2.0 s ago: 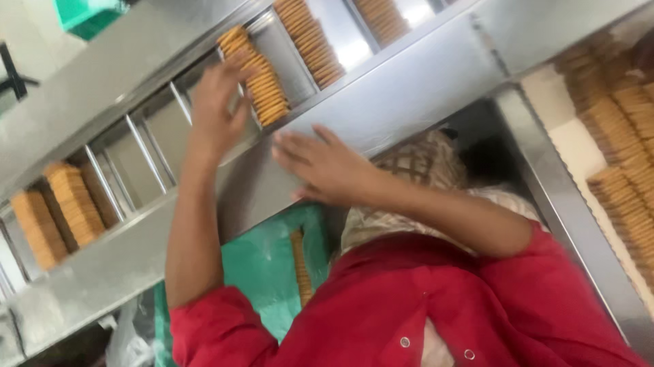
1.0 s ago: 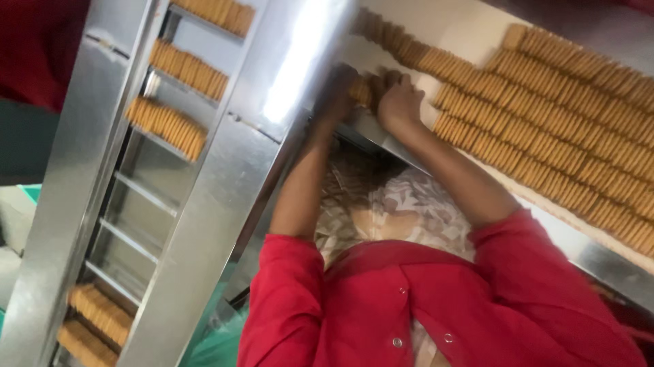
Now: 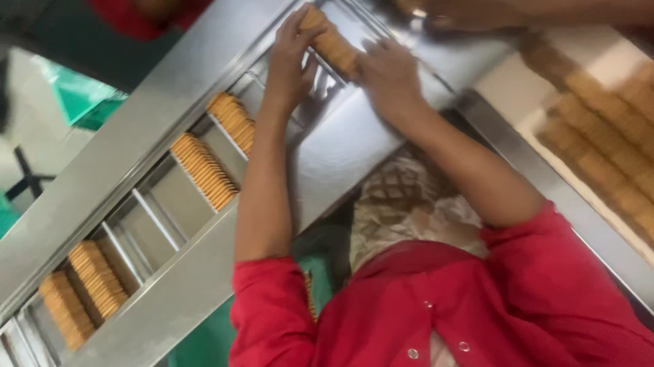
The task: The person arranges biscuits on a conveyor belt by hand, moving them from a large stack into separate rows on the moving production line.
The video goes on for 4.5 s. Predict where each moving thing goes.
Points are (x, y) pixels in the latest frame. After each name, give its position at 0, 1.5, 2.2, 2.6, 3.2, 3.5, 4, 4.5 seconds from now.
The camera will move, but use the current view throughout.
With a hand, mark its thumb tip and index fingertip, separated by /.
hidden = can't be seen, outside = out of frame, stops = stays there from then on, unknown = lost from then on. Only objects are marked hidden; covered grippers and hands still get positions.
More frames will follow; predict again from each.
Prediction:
stack of biscuits: (332, 43) (333, 84) hidden hidden hidden hidden hidden hidden
stack of biscuits: hidden (449, 105) (288, 41) (288, 41) hidden hidden hidden hidden
stack of biscuits: hidden hidden hidden (521, 137) (528, 134) (308, 93) (319, 59) (351, 39)
left hand: (314, 57)/(321, 29) (445, 116)/(445, 89) (457, 140)/(458, 132) (495, 126)/(503, 115) (515, 158)/(519, 122) (288, 95)/(270, 81) (365, 115)/(364, 103) (533, 183)/(546, 178)
right hand: (351, 75)/(363, 67) (484, 162)/(505, 119) (423, 200)/(440, 153) (562, 171)/(578, 157) (546, 186)/(563, 142) (329, 132)/(327, 99) (386, 240)/(389, 190) (595, 246)/(621, 233)

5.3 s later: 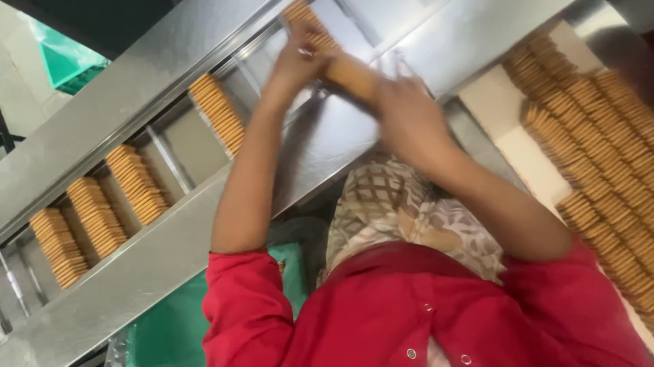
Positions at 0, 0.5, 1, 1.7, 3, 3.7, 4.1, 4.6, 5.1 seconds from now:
stack of biscuits: (353, 76) (338, 40) (341, 41) hidden hidden hidden hidden hidden hidden
stack of biscuits: hidden hidden (537, 173) (444, 134) hidden hidden hidden hidden hidden
stack of biscuits: hidden hidden hidden hidden (559, 263) (513, 224) (309, 53) (341, 40) hidden
stack of biscuits: hidden hidden hidden hidden hidden hidden hidden (598, 317) (499, 213)
left hand: (328, 55)/(316, 33) (367, 51)/(374, 38) (494, 162)/(505, 154) (426, 129)/(422, 100) (494, 264)/(517, 220) (484, 215)/(498, 185) (297, 38)/(293, 25) (442, 173)/(454, 167) (446, 186)/(474, 164)
right hand: (392, 121)/(385, 82) (371, 179)/(384, 131) (569, 207)/(583, 196) (457, 172)/(474, 115) (557, 304)/(593, 292) (505, 238)/(543, 209) (324, 78)/(331, 32) (441, 226)/(495, 192) (514, 234)/(517, 229)

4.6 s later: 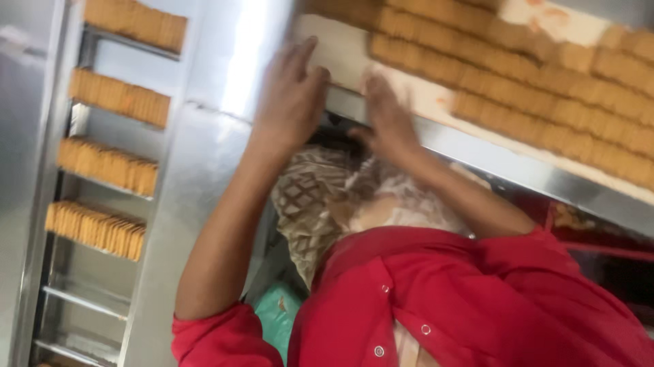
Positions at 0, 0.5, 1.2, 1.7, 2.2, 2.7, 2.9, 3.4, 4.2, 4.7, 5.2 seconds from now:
stack of biscuits: (496, 115) (389, 91) (323, 90) (92, 130) (115, 109) hidden hidden hidden hidden hidden hidden
stack of biscuits: hidden hidden hidden hidden (415, 149) (401, 156) (400, 158) (176, 165) (124, 84) hidden hidden
stack of biscuits: hidden hidden hidden hidden hidden hidden hidden hidden hidden (476, 209) (400, 174)
left hand: (314, 86)/(317, 74) (347, 102)/(355, 69) (310, 78)/(311, 60) (98, 130)/(86, 110) (315, 186)/(318, 170) (366, 151)/(372, 129) (381, 140)/(385, 129) (153, 145)/(126, 120) (137, 126)/(131, 117) (316, 191)/(316, 172) (356, 162)/(351, 155)
right hand: (353, 133)/(369, 75) (418, 103)/(418, 97) (342, 109)/(333, 68) (142, 153)/(128, 112) (364, 211)/(369, 167) (438, 178)/(438, 157) (417, 181)/(422, 152) (203, 180)/(191, 148) (174, 103)/(164, 90) (339, 217)/(328, 196) (428, 194)/(432, 184)

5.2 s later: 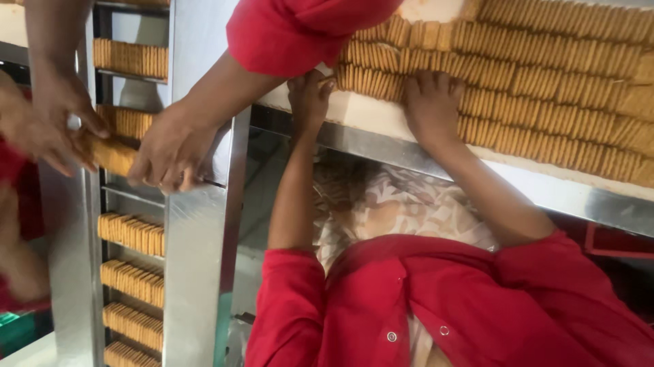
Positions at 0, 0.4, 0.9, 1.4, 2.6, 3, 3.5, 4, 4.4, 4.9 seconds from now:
stack of biscuits: (370, 82) (351, 92) (264, 69) (59, 223) (114, 177) hidden hidden hidden hidden hidden
stack of biscuits: hidden hidden hidden hidden (396, 95) (393, 88) (178, 189) (119, 152) stops
stack of biscuits: hidden hidden hidden hidden hidden hidden hidden hidden (425, 107) (340, 108)
left hand: (329, 82)/(321, 75) (331, 83)/(320, 71) (254, 90)/(237, 55) (65, 194)/(36, 186) (363, 113)/(359, 93) (377, 110)/(367, 89) (113, 241)/(65, 239) (24, 246)/(19, 248) (292, 159)/(281, 133) (328, 119)/(313, 86)
right hand: (409, 97)/(411, 85) (382, 91)/(381, 79) (290, 93)/(245, 49) (92, 226)/(67, 204) (441, 114)/(439, 100) (395, 123)/(399, 97) (159, 243)/(119, 225) (196, 262)/(153, 237) (350, 142)/(350, 89) (378, 117)/(369, 98)

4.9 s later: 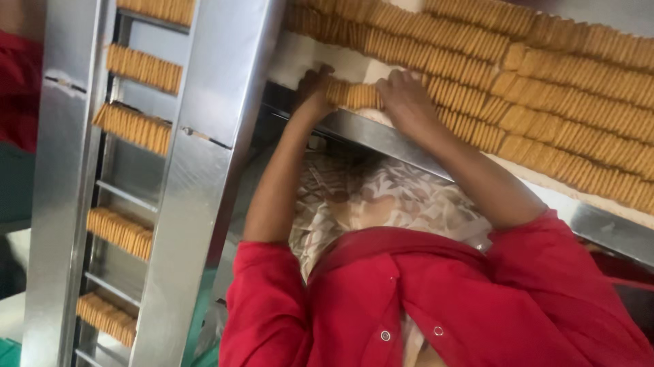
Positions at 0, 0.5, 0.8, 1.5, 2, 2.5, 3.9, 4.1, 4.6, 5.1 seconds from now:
stack of biscuits: (355, 95) (275, 79) (105, 127) (148, 73) (148, 73) hidden hidden hidden hidden hidden
stack of biscuits: hidden hidden hidden (369, 196) (438, 129) (425, 141) (88, 201) hidden hidden hidden
stack of biscuits: hidden hidden hidden hidden hidden hidden hidden hidden (396, 133) (372, 140)
left hand: (340, 106)/(334, 70) (246, 104)/(230, 72) (96, 149)/(70, 109) (253, 132)/(249, 123) (391, 142)/(394, 121) (399, 148)/(407, 123) (46, 214)/(35, 212) (88, 205)/(77, 200) (339, 156)/(332, 127) (337, 151)/(340, 120)
right hand: (389, 109)/(384, 89) (281, 119)/(261, 75) (101, 152)/(76, 120) (403, 255)/(424, 159) (478, 174)/(493, 142) (446, 176)/(452, 140) (135, 272)/(87, 234) (205, 333)/(162, 343) (427, 170)/(450, 135) (416, 159)/(413, 137)

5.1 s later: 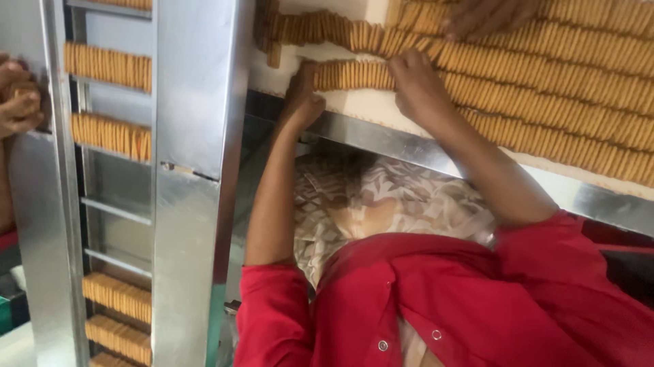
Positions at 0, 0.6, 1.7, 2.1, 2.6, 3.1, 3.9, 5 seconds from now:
stack of biscuits: (353, 74) (350, 62) (58, 166) (99, 95) hidden hidden hidden hidden
stack of biscuits: hidden hidden hidden (416, 85) (431, 78) (407, 86) (83, 112) hidden
stack of biscuits: hidden hidden hidden hidden hidden hidden (412, 171) (358, 127)
left hand: (319, 98)/(318, 62) (349, 68)/(342, 44) (56, 165)/(27, 160) (301, 149)/(278, 113) (383, 60)/(382, 52) (384, 86)/(389, 39) (103, 75)/(89, 70) (353, 120)/(340, 101)
right hand: (402, 90)/(395, 65) (359, 83)/(353, 43) (124, 170)/(111, 162) (306, 172)/(296, 146) (462, 99)/(471, 76) (406, 100)/(416, 63) (152, 100)/(140, 82) (367, 135)/(370, 103)

